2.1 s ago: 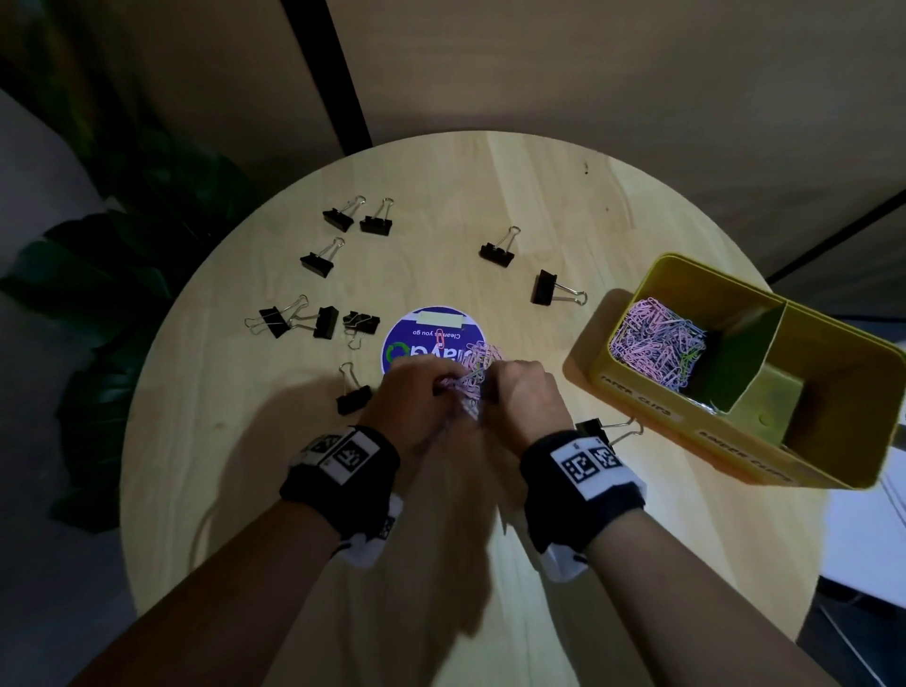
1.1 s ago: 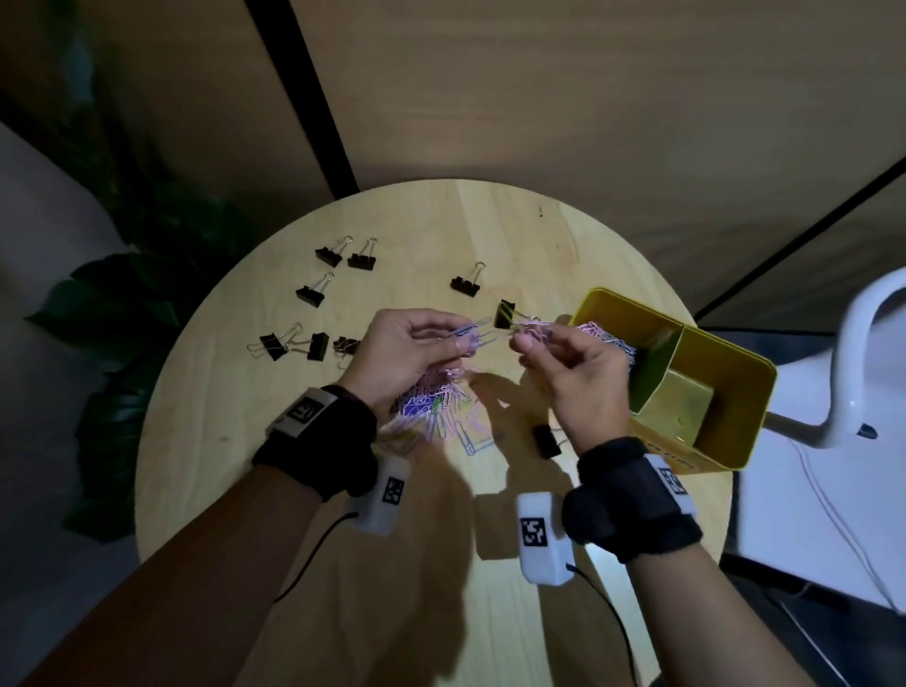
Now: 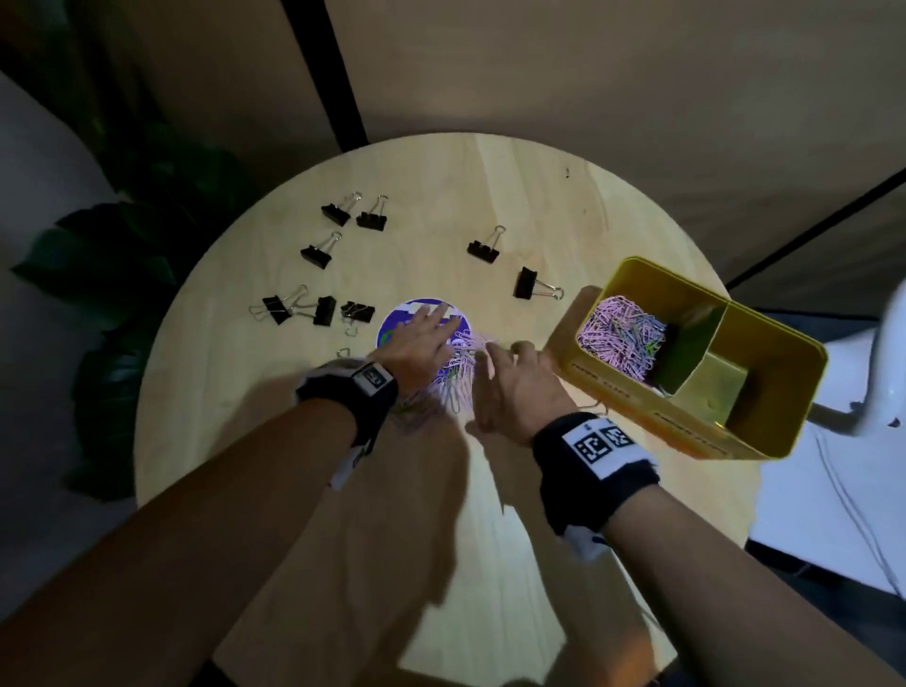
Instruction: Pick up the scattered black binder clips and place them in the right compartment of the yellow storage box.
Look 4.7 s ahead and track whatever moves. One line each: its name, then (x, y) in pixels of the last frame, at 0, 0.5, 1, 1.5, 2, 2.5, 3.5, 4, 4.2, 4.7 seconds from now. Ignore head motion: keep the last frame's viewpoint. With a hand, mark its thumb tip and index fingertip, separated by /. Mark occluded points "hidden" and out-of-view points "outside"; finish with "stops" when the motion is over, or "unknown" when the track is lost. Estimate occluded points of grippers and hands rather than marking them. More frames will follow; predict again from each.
bunch of pastel paper clips: (453, 374) (446, 371) (451, 376) (486, 332) (669, 332) (466, 359) (450, 374) (453, 371) (450, 354) (661, 309)
left hand: (449, 344)/(455, 316) (428, 408)/(427, 370) (425, 384)/(430, 380) (486, 307)/(485, 294) (654, 317)/(659, 313) (458, 320)/(474, 297) (448, 390)/(452, 364) (426, 367)/(427, 357) (429, 340)/(425, 324) (639, 314)/(640, 299)
right hand: (472, 419)/(488, 347) (472, 410)/(465, 358) (476, 394)/(479, 403) (544, 326)/(551, 318) (639, 332)/(658, 315) (496, 409)/(489, 407) (457, 395)/(466, 366) (474, 368)/(480, 358) (479, 347)/(487, 331) (656, 289)/(670, 280)

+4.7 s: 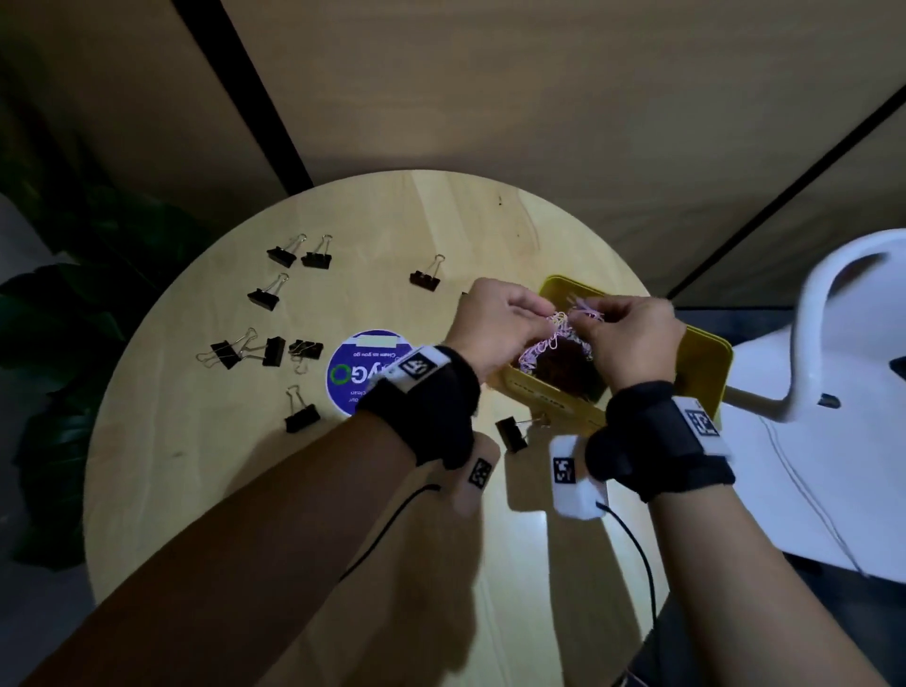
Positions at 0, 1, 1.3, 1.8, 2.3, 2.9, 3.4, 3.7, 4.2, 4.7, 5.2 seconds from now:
bunch of pastel paper clips: (561, 326) (418, 410) (395, 404) (401, 426) (401, 379) (558, 331) (567, 347) (567, 347) (567, 347) (405, 428) (398, 422)
left hand: (553, 330)/(552, 316) (400, 396)/(406, 392) (398, 435)/(369, 390) (386, 434)/(386, 439) (385, 395)/(385, 379) (555, 355)/(544, 341) (451, 317)/(461, 312) (410, 412)/(426, 400) (405, 459)/(411, 430) (403, 454)/(394, 394) (396, 452)/(393, 462)
right hand: (569, 305)/(582, 296) (426, 448)/(445, 419) (411, 417)/(415, 370) (406, 425)/(401, 421) (442, 368)/(440, 351) (578, 334)/(565, 316) (504, 325)/(496, 285) (437, 440)/(436, 406) (404, 452)/(400, 414) (416, 452)/(415, 419) (414, 451)/(413, 446)

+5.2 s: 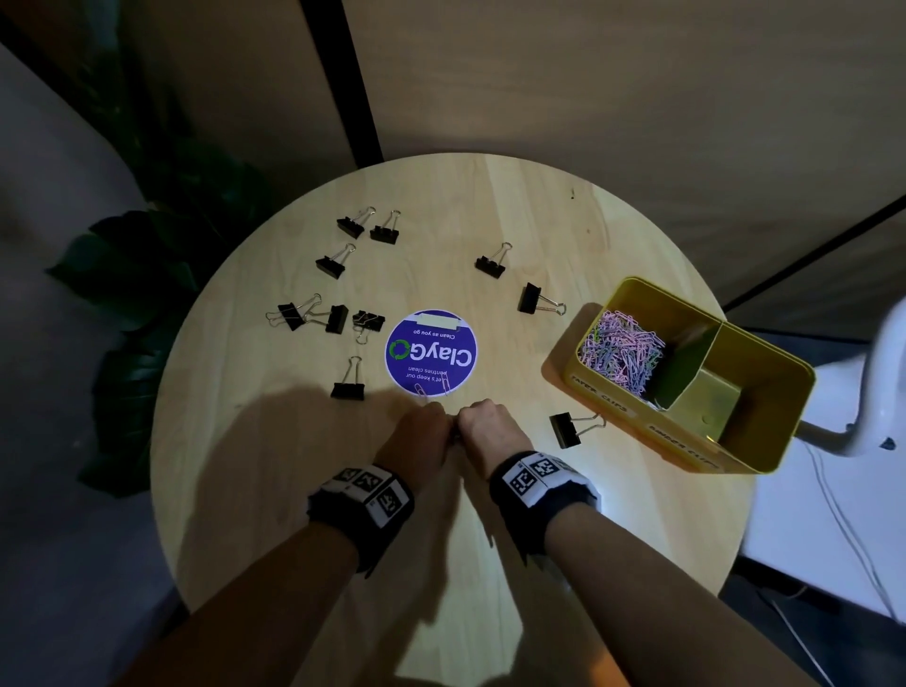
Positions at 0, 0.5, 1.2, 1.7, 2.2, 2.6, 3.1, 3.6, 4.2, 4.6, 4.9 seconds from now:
bunch of pastel paper clips: (454, 402) (452, 394) (629, 335) (626, 354) (425, 440) (426, 439) (430, 437) (446, 440) (477, 414) (499, 395) (516, 380)
left hand: (452, 431)/(447, 440) (451, 409)/(447, 398) (624, 356)/(633, 334) (416, 381)/(444, 346) (396, 457)/(413, 423) (399, 459)/(401, 452) (422, 433)/(416, 443) (433, 440)/(429, 441) (431, 444)/(433, 451) (434, 453)/(436, 454) (485, 401)/(474, 406)
right hand: (468, 432)/(465, 427) (480, 407)/(482, 395) (643, 337)/(653, 320) (488, 439)/(482, 424) (439, 448)/(444, 434) (440, 440)/(446, 440) (453, 447)/(453, 441) (463, 450)/(464, 453) (440, 440)/(447, 432) (452, 446)/(450, 441) (515, 386)/(518, 389)

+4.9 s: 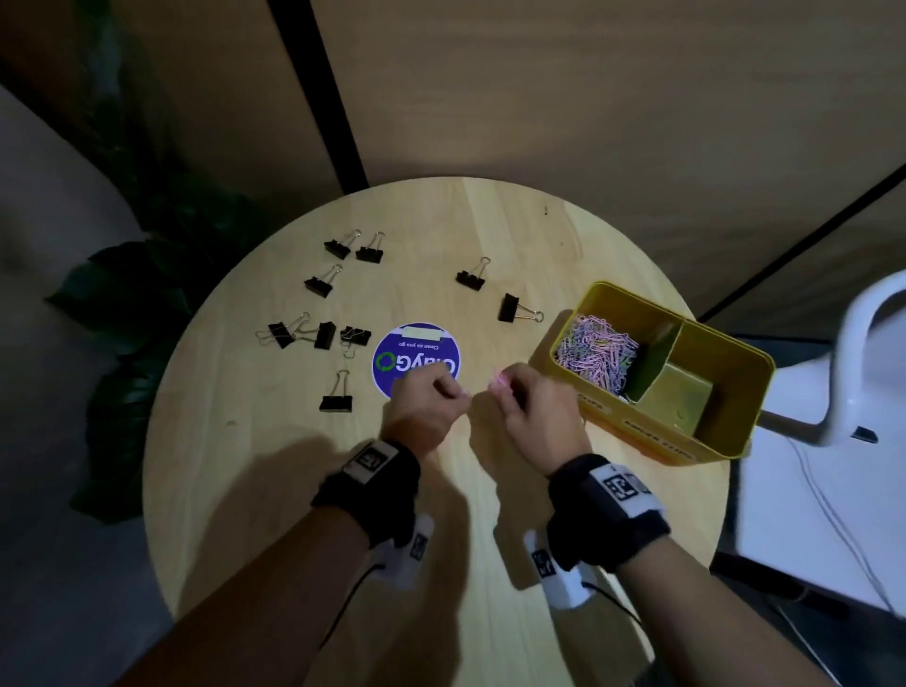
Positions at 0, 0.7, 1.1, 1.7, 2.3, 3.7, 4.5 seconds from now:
yellow storage box: (658, 374) (658, 374) (658, 374) (658, 374) (658, 374) (650, 375) (506, 261)
bunch of pastel paper clips: (497, 384) (592, 339) (474, 255) stops
black binder clip: (470, 278) (470, 278) (480, 272) (450, 325) hidden hidden hidden
left hand: (466, 403)/(456, 408) (586, 352)/(591, 345) (481, 281)/(495, 271) (453, 315)/(465, 302) (375, 413)/(369, 400) (631, 370)/(651, 370) (285, 311)/(294, 288)
right hand: (492, 386)/(496, 390) (604, 342)/(622, 347) (529, 300)/(524, 290) (486, 337)/(486, 327) (515, 449)/(545, 418) (729, 413)/(759, 361) (472, 272)/(499, 227)

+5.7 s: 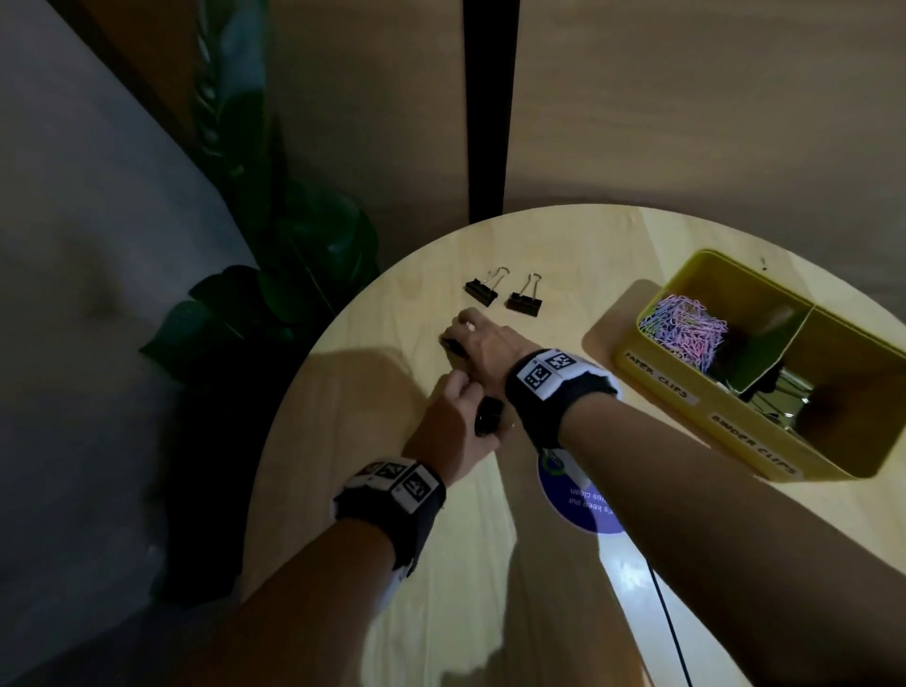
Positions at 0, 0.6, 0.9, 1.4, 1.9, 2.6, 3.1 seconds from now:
black binder clip: (488, 416) (487, 419) (751, 378) hidden hidden hidden hidden
black binder clip: (488, 416) (490, 425) (749, 384) hidden hidden hidden hidden
black binder clip: hidden (517, 363) (791, 342) hidden hidden hidden hidden
black binder clip: (454, 346) (518, 358) (835, 304) hidden hidden hidden hidden
black binder clip: (481, 290) (481, 290) (481, 290) (481, 290) (489, 291) (486, 349) hidden
black binder clip: (524, 302) (524, 302) (524, 302) (524, 302) (519, 299) (507, 336) (763, 347)
left hand: (506, 431)/(488, 401) (512, 431)/(516, 420) (790, 336)/(782, 346) outside (512, 306)/(522, 275) (514, 356)/(510, 334) (861, 339)/(845, 366)
right hand: (467, 367)/(449, 335) (504, 376)/(508, 357) (811, 299)/(804, 284) (903, 376)/(901, 326) (577, 345)/(550, 315) (530, 364)/(529, 344) outside

